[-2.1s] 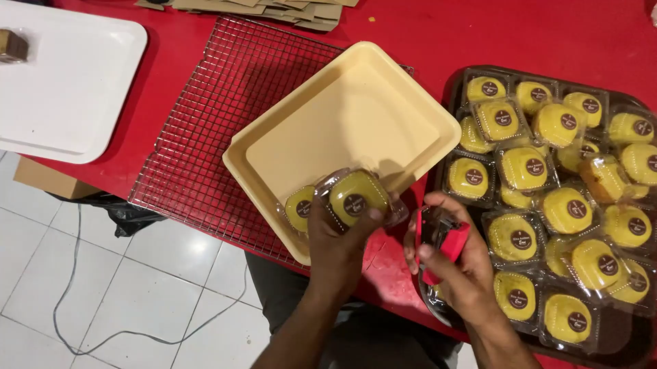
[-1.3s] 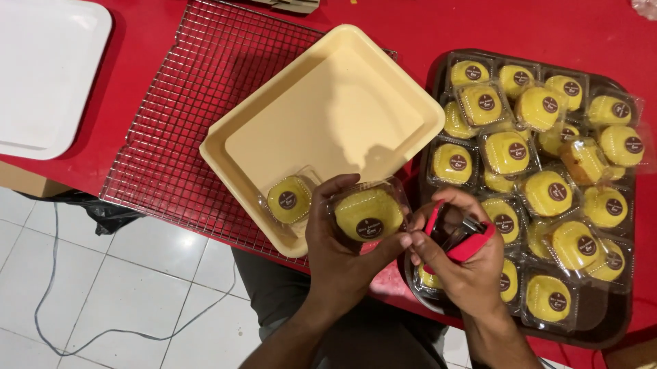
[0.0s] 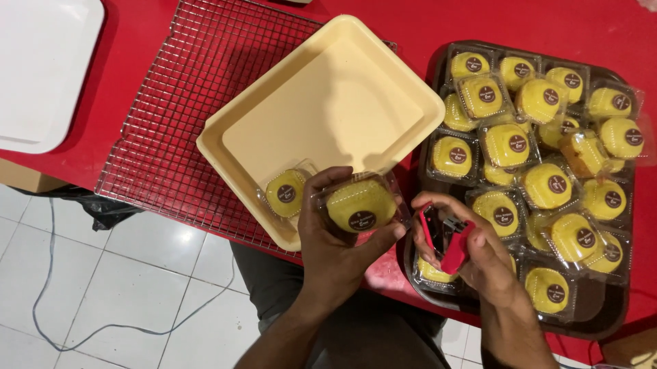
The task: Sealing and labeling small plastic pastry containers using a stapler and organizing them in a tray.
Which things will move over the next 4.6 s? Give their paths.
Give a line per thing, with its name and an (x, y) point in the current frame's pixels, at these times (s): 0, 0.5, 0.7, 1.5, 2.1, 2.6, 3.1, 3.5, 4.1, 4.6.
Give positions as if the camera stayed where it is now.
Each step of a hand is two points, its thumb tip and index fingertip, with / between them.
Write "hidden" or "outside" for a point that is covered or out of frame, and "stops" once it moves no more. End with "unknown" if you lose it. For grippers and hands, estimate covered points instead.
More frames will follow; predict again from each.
red stapler: (445, 237) (436, 237) (433, 243) (435, 248) (434, 246) (436, 246) (444, 267) (449, 277) (466, 267) (473, 255)
clear plastic container with yellow pastry: (360, 206) (364, 208) (366, 209) (377, 213) (379, 213) (379, 213) (385, 228) (390, 239) (369, 219) (372, 211)
left hand: (401, 229)/(350, 176) (406, 232)/(353, 177) (408, 233)/(357, 178) (415, 239)/(369, 180) (416, 239)/(372, 181) (414, 239)/(373, 182) (423, 256)/(379, 192) (429, 271)/(383, 201) (412, 250)/(365, 189) (409, 241)/(369, 185)
right hand: (473, 235)/(413, 205) (453, 259)/(405, 226) (442, 268)/(407, 222) (419, 263)/(410, 241) (419, 259)/(412, 246) (419, 259)/(412, 247) (429, 284)/(418, 252) (435, 297)/(433, 254) (491, 288)/(434, 249) (524, 246)/(434, 226)

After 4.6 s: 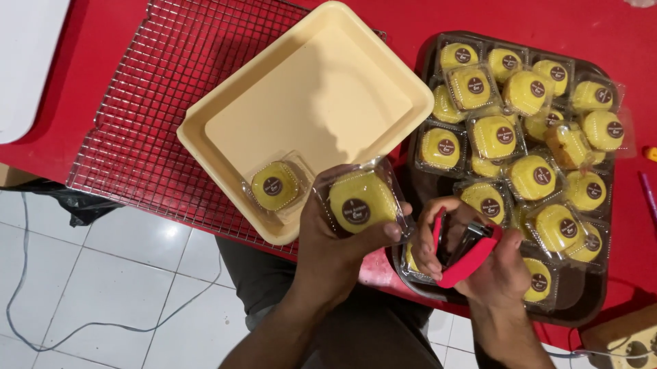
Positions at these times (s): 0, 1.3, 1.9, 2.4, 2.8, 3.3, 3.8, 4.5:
red stapler: (464, 247) (479, 235) (482, 237) (477, 226) (459, 223) (453, 219) (450, 209) (405, 193)
clear plastic container with yellow pastry: (361, 203) (390, 207) (391, 208) (391, 207) (392, 200) (388, 195) (379, 200) (384, 196)
left hand: (399, 233)/(358, 176) (421, 251)/(381, 177) (424, 251)/(381, 177) (419, 241)/(376, 177) (411, 228)/(396, 208) (390, 198)/(377, 191) (383, 190)/(363, 184) (402, 197)/(374, 187)
right hand: (516, 237)/(425, 218) (430, 239)/(454, 213) (428, 240)/(455, 215) (429, 235)/(448, 210) (420, 228)/(432, 210) (416, 223)/(431, 196) (417, 207)/(428, 185) (418, 223)/(396, 177)

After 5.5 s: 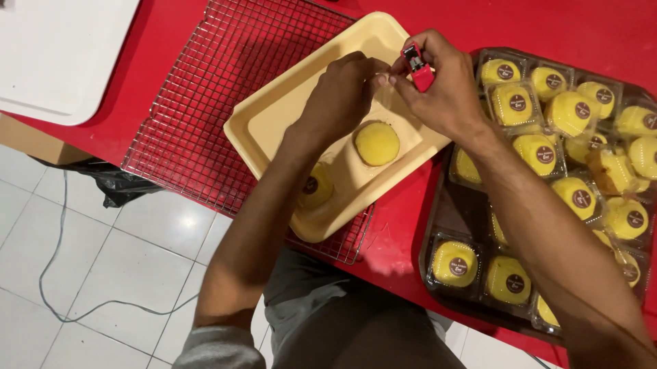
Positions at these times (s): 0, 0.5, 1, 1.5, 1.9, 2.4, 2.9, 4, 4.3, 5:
red stapler: (418, 67) (419, 63) (410, 75) (405, 73) (422, 62) (421, 80) (423, 138) (438, 137) (434, 142) (465, 107)
clear plastic container with yellow pastry: (377, 140) (376, 141) (374, 145) (369, 148) (368, 146) (370, 153) (379, 152) (386, 149) (378, 149) (388, 159)
left hand: (375, 79)/(390, 75) (382, 80)/(380, 79) (378, 77)/(380, 77) (366, 79)/(373, 82) (367, 81)/(379, 73) (387, 101)/(385, 84) (407, 126)/(394, 133) (406, 150)/(396, 148) (409, 150)/(403, 147) (412, 150)/(397, 141)
right hand: (390, 77)/(403, 58) (390, 82)/(396, 61) (399, 65)/(402, 61) (395, 73)/(402, 61) (398, 79)/(402, 64) (396, 106)/(395, 74) (408, 133)/(410, 122) (418, 154)/(420, 128) (431, 162)/(425, 135) (451, 132)/(440, 104)

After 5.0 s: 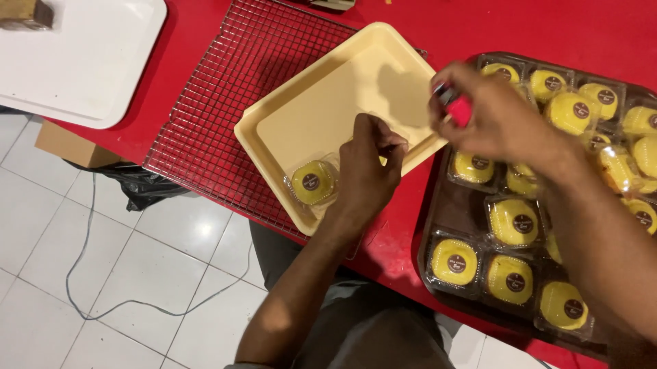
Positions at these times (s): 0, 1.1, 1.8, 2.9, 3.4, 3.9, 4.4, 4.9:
red stapler: (453, 105) (462, 194) (457, 241) (460, 262) (480, 261) (476, 192) (427, 95) (442, 78)
clear plastic container with yellow pastry: (380, 154) (366, 150) (366, 150) (366, 150) (366, 150) (366, 150) (370, 151) (371, 148)
left hand: (403, 145)/(387, 136) (464, 174)/(475, 176) (437, 182)/(465, 196) (461, 221)/(473, 242) (465, 238)/(494, 237) (421, 180)/(402, 149) (372, 179)/(347, 139) (379, 174)/(357, 129)
right hand: (441, 129)/(430, 102) (482, 178)/(496, 158) (465, 231)/(479, 256) (469, 257)/(496, 227) (494, 289)/(470, 216) (517, 178)/(472, 171) (404, 98)/(419, 97) (423, 99)/(434, 74)

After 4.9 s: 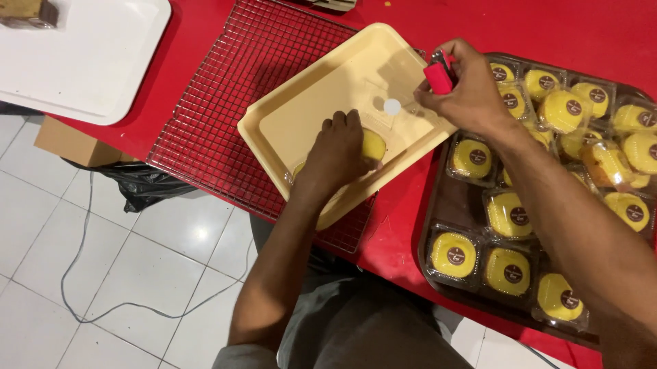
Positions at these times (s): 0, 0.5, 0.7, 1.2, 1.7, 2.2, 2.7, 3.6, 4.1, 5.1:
red stapler: (439, 75) (435, 53) (431, 52) (431, 55) (428, 78) (396, 80) (377, 95) (397, 83) stops
clear plastic container with yellow pastry: (371, 144) (367, 143) (365, 144) (365, 135) (365, 135) (355, 139) (355, 139) (359, 139) (361, 138) (362, 134)
left hand: (378, 169)/(356, 125) (365, 80)/(366, 91) (357, 78)/(357, 88) (356, 64)/(362, 68) (344, 82)/(349, 75) (307, 101)/(313, 92) (304, 121)/(301, 98) (331, 110)/(302, 86) (336, 113)/(346, 93) (347, 144)/(349, 108)
right hand: (420, 95)/(431, 71) (413, 79)/(418, 47) (409, 75)/(417, 51) (402, 72)/(414, 48) (401, 82)/(409, 73) (385, 90)/(399, 73) (387, 94)/(390, 87) (382, 128)/(377, 119) (386, 114)/(375, 99) (375, 138)/(375, 120)

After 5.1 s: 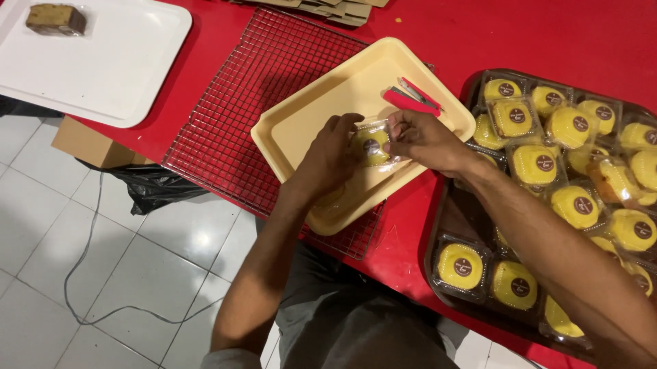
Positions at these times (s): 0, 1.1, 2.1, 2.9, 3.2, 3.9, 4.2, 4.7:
red stapler: (413, 99) (413, 99) (407, 94) (463, 150) (454, 166) (446, 155) (447, 161) (452, 165)
clear plastic container with yellow pastry: (373, 145) (384, 135) (367, 132) (375, 128) (377, 126) (383, 131) (387, 139) (391, 144)
left hand: (357, 153)/(361, 119) (418, 161)/(393, 118) (405, 153)/(377, 121) (431, 149)/(401, 122) (435, 150)/(407, 119) (432, 150)/(397, 113) (432, 159)/(391, 116) (440, 166)/(400, 123)
right hand: (385, 148)/(385, 131) (407, 145)/(398, 103) (402, 118)/(415, 91) (497, 116)/(438, 143) (461, 151)/(422, 151) (435, 167)/(427, 164) (431, 181)/(427, 169) (430, 173)/(426, 168)

